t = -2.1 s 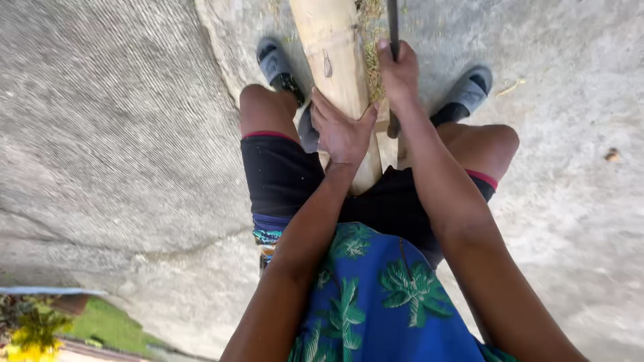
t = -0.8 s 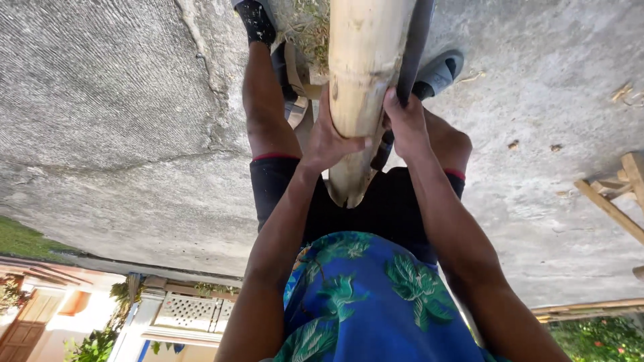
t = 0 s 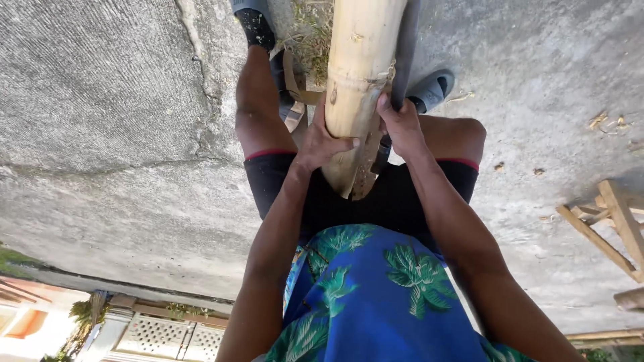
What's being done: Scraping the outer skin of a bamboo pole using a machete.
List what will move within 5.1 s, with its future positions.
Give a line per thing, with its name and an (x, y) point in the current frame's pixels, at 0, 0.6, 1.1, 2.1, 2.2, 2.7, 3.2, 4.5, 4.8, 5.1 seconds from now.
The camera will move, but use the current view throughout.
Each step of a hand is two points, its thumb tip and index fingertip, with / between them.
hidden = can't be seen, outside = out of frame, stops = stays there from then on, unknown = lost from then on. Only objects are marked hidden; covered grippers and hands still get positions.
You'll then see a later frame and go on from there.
thick bamboo pole: (360, 72) (351, 86) (342, 123) (346, 132) stops
dark-bladed machete: (401, 75) (388, 89) (364, 124) (359, 180) (357, 181) (362, 166) (389, 56) (380, 101) (361, 150) (363, 153)
left hand: (356, 144)/(333, 89) (362, 143)/(319, 105) (356, 160)/(319, 120) (313, 168)/(311, 164) (318, 171)/(308, 165) (314, 156)/(302, 154) unknown
right hand: (383, 98)/(381, 114) (379, 99)/(384, 104) (353, 136)/(377, 134) (337, 187)/(362, 177) (355, 197)/(377, 179) (389, 156)/(401, 167) (430, 68)/(440, 63) (418, 108)/(423, 104) (398, 149)/(400, 149) (396, 150)/(402, 155)

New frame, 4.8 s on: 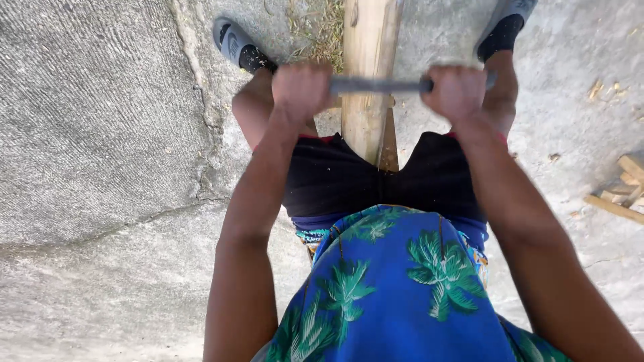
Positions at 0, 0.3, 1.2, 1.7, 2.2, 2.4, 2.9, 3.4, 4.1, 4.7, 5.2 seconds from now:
thick bamboo pole: (368, 58) (368, 58) (368, 58) (372, 22) (379, 13) (376, 34) (372, 35) (374, 31) (368, 57) (369, 65) (369, 65)
dark-bladed machete: (387, 85) (390, 90) (392, 27) outside outside outside outside outside (399, 3) (379, 114) (393, 28)
left hand: (328, 89)/(320, 79) (329, 77)/(317, 82) (324, 10)/(320, 5) (404, 30)/(347, 2) (397, 40)/(361, 7) (397, 54)/(366, 17) (391, 112)/(340, 80) (387, 106)/(351, 71) (385, 119)/(348, 85) (330, 115)/(321, 103) (333, 48)/(323, 43)
right hand: (427, 81)/(429, 82) (425, 86)/(432, 91) (436, 37)/(435, 37) outside outside outside/(399, 0) (387, 5)/(394, 7) (376, 5)/(395, 4) (381, 19)/(406, 9) (401, 109)/(421, 111) (425, 48)/(434, 42)

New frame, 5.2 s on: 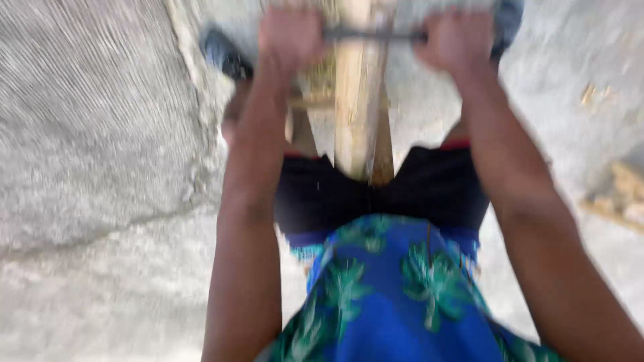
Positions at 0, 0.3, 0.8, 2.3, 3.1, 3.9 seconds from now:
dark-bladed machete: (382, 35) (375, 46) (371, 77) (378, 15) (375, 74) (374, 101)
left hand: (323, 56)/(313, 51) (316, 50)/(305, 46) (317, 71)/(305, 72) unknown
right hand: (415, 54)/(424, 48) (407, 58)/(417, 55) (406, 69)/(413, 63) (419, 19)/(428, 16) (413, 73)/(423, 74) (409, 103)/(413, 98)

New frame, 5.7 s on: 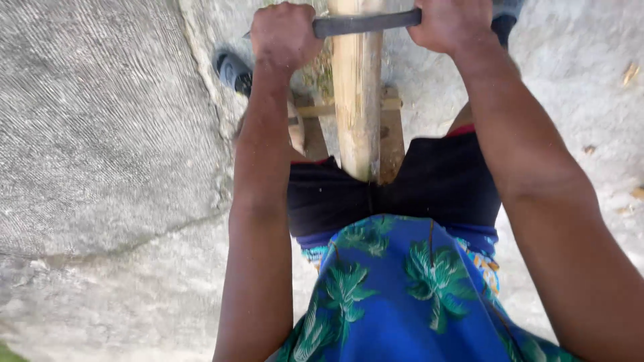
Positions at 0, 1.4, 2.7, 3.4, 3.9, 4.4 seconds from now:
dark-bladed machete: (377, 22) (378, 70) (376, 54) (378, 21) (367, 28) (366, 42)
left hand: (316, 28)/(307, 25) (321, 84)/(316, 80) (319, 58)/(308, 59) (319, 44)/(308, 33) unknown
right hand: (413, 22)/(421, 7) (413, 76)/(420, 64) (411, 65)/(419, 57) (409, 22)/(419, 8) (375, 39)/(396, 36) (372, 48)/(398, 46)

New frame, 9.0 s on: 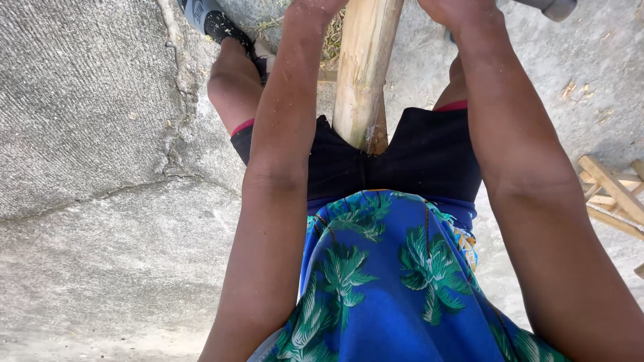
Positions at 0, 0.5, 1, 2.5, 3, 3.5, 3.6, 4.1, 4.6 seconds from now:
dark-bladed machete: hidden hidden (408, 15) hidden hidden (406, 55) (390, 100) (404, 34) (415, 28)

